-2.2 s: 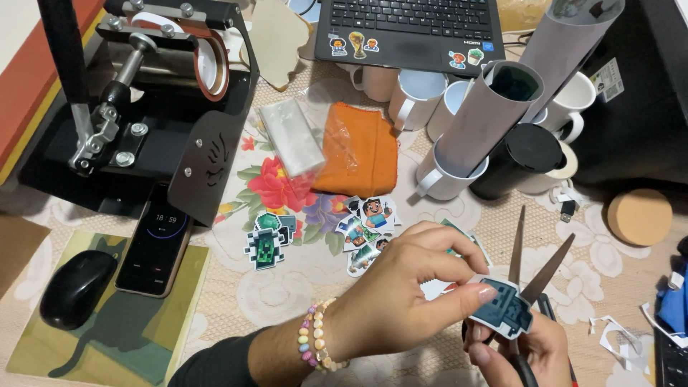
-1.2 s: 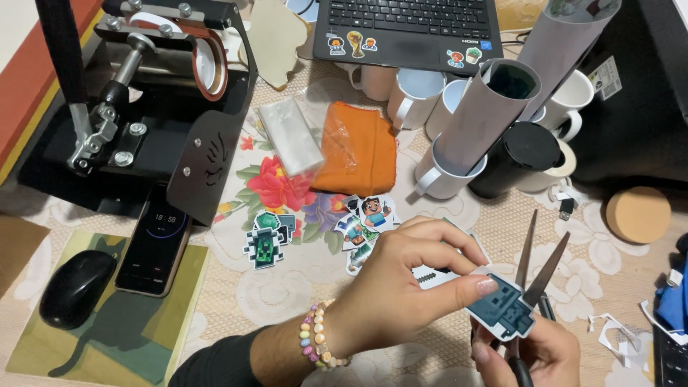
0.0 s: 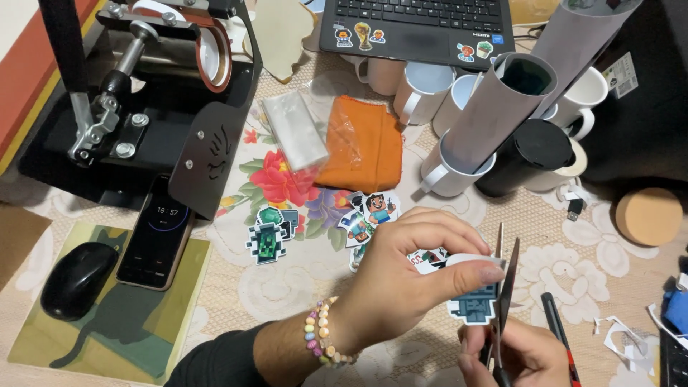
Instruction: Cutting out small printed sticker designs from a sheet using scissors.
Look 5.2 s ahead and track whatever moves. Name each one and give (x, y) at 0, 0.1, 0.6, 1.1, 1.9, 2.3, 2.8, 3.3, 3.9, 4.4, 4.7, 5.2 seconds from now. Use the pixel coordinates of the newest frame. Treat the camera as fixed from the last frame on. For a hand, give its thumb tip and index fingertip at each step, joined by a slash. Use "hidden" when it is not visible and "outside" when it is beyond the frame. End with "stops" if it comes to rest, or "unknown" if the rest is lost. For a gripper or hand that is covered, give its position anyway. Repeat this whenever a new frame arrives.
black-handled scissors: (498, 315) (503, 304) (499, 296) (501, 295) (499, 293) (505, 295) (506, 294) (511, 296) (505, 309) (505, 313) (505, 302) (510, 296)
dark teal blocky figure sticker: (474, 290) (481, 280) (474, 274) (475, 275) (472, 274) (479, 285) (480, 288) (485, 292) (465, 302) (464, 303) (472, 271) (477, 273)
left hand: (497, 272)/(485, 268) (496, 277)/(489, 256) (488, 265)/(466, 290) (487, 265)/(469, 293) (485, 264)/(456, 288) (494, 278)/(474, 292) (494, 281)/(480, 291) (500, 285)/(503, 278) (484, 307)/(479, 301) (484, 309)/(477, 295) (498, 274)/(476, 321) (489, 264)/(491, 260)
right hand: (457, 354)/(474, 365) (458, 343)/(475, 353) (457, 323)/(467, 325) (459, 324)/(468, 326) (458, 322)/(470, 328) (466, 325)/(473, 310) (465, 327)/(473, 303) (469, 329)/(481, 309) (476, 347)/(505, 367) (486, 348)/(502, 371) (460, 325)/(473, 342) (463, 329)/(476, 336)

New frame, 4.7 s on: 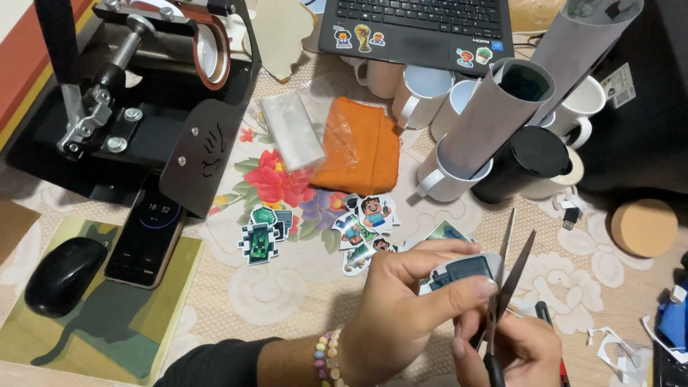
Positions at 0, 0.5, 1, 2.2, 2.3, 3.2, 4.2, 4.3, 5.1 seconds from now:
black-handled scissors: (496, 310) (501, 304) (497, 287) (460, 315) (447, 315) (489, 297) (481, 303) stops
dark teal blocky figure sticker: (462, 277) (467, 279) (464, 270) (448, 233) (444, 229) (465, 265) (458, 272) stops
left hand: (488, 281)/(465, 328) (480, 271)/(482, 266) (478, 279)/(484, 264) (465, 241)/(454, 254) (460, 236)/(451, 246) (486, 273)/(461, 312) (474, 283)/(451, 296) (473, 284)/(455, 294) (472, 284)/(433, 292)
right hand: (450, 331)/(462, 349) (453, 335)/(466, 343) (458, 321)/(471, 325) (418, 346)/(442, 348) (406, 351)/(429, 348) (445, 330)/(464, 333) (440, 336)/(462, 339) (441, 337)/(460, 340) (440, 337)/(462, 345)

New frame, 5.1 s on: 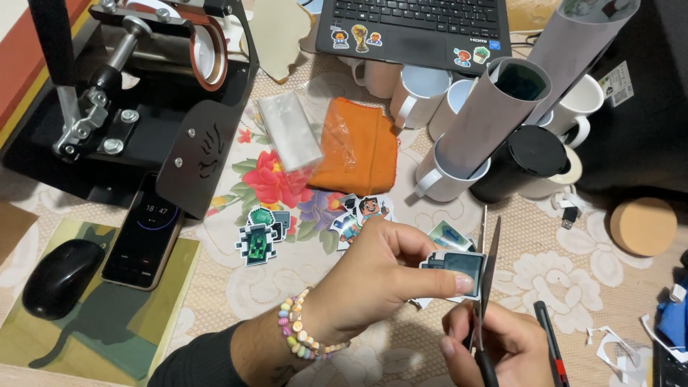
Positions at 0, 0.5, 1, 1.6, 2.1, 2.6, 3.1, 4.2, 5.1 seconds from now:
black-handled scissors: (480, 305) (489, 306) (489, 305) (489, 303) (494, 302) (498, 308) (503, 317) (498, 342) (501, 321)
dark teal blocky figure sticker: (455, 273) (464, 287) (465, 287) (463, 290) (468, 293) (469, 298) (469, 311) (458, 325) (472, 270)
left hand: (470, 286)/(430, 294) (478, 301)/(471, 298) (479, 303)/(473, 294) (480, 302)/(469, 303) (479, 302)/(466, 305) (474, 314)/(450, 310) (471, 328)/(438, 315) (454, 343)/(437, 326) (486, 283)/(468, 291)
right hand: (438, 338)/(460, 346) (446, 334)/(463, 345) (448, 330)/(460, 339) (448, 332)/(451, 300) (448, 329)/(454, 311) (457, 336)/(460, 315) (470, 358)/(500, 369) outside (462, 357)/(487, 364)

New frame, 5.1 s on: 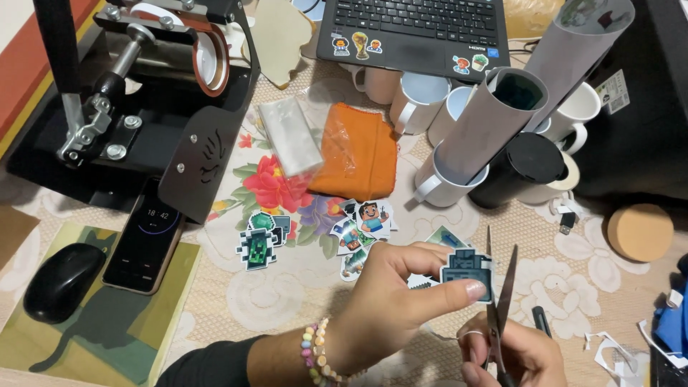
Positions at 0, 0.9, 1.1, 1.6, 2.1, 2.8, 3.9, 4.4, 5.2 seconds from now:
black-handled scissors: (497, 326) (494, 327) (493, 326) (491, 323) (490, 319) (493, 317) (499, 311) (504, 309) (579, 307)
dark teal blocky figure sticker: (467, 276) (470, 281) (470, 282) (468, 282) (468, 281) (469, 283) (473, 295) stops
left hand: (480, 289)/(463, 297) (485, 293)/(474, 312) (484, 294)/(473, 316) (480, 293)/(474, 304) (481, 290)/(466, 308) (488, 296)/(467, 324) (491, 310)/(475, 330) (495, 315)/(481, 324) (487, 316)/(469, 313)
right hand: (458, 362)/(483, 369) (455, 350)/(468, 353) (453, 350)/(470, 354) (452, 345)/(458, 339) (450, 338)/(468, 354) (452, 342)/(470, 351) (456, 338)/(471, 343) (461, 336)/(471, 335) (522, 332)/(536, 336)

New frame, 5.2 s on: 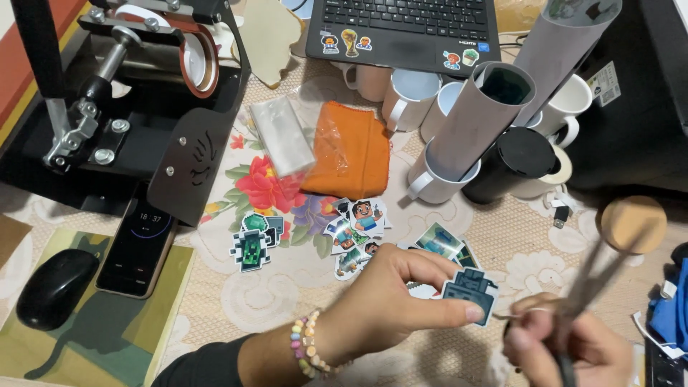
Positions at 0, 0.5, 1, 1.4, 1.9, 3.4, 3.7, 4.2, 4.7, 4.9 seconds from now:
black-handled scissors: (572, 303) (521, 303) (473, 303) (438, 303) (424, 288) (406, 354) (408, 345) (439, 310) stops
dark teal blocky figure sticker: (469, 295) (259, 248) (289, 254) (354, 290) (264, 245) (251, 247) stops
green and brown character sticker: hidden (349, 265) (349, 265) (349, 265) (349, 265) (351, 256) (351, 256) (381, 306) (387, 325) (387, 320)
left hand: (478, 316)/(461, 313) (270, 257)/(267, 252) (293, 254)/(294, 262) (364, 291)/(364, 286) (272, 247)/(264, 240) (328, 274)/(326, 282) (322, 271)/(326, 278) (368, 312)/(366, 303) (370, 327)/(374, 319) (354, 309)/(377, 299)

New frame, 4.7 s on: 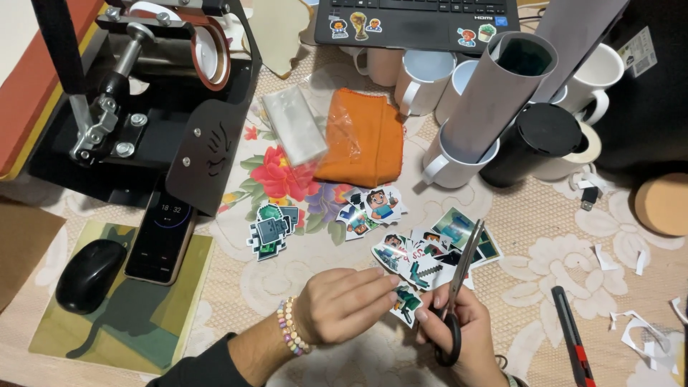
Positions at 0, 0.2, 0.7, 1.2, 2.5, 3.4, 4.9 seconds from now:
black-handled scissors: (454, 292) (455, 291) (468, 290) (453, 289) (493, 304) stops
green and brown character sticker: (405, 304) (405, 300) (406, 283) (408, 293) (484, 246) (489, 262) (489, 272)
left hand: (388, 305)/(392, 297) (372, 287)/(394, 277) (395, 282)/(385, 274) (401, 294)/(399, 285) (483, 256)/(453, 268) (490, 269)/(456, 290) (488, 283)/(448, 298)
right hand: (418, 312)/(438, 308) (418, 309)/(440, 307) (428, 304)/(449, 301) (414, 308)/(437, 305) (438, 330)/(468, 327) (442, 326)/(467, 337) (444, 321)/(465, 331)

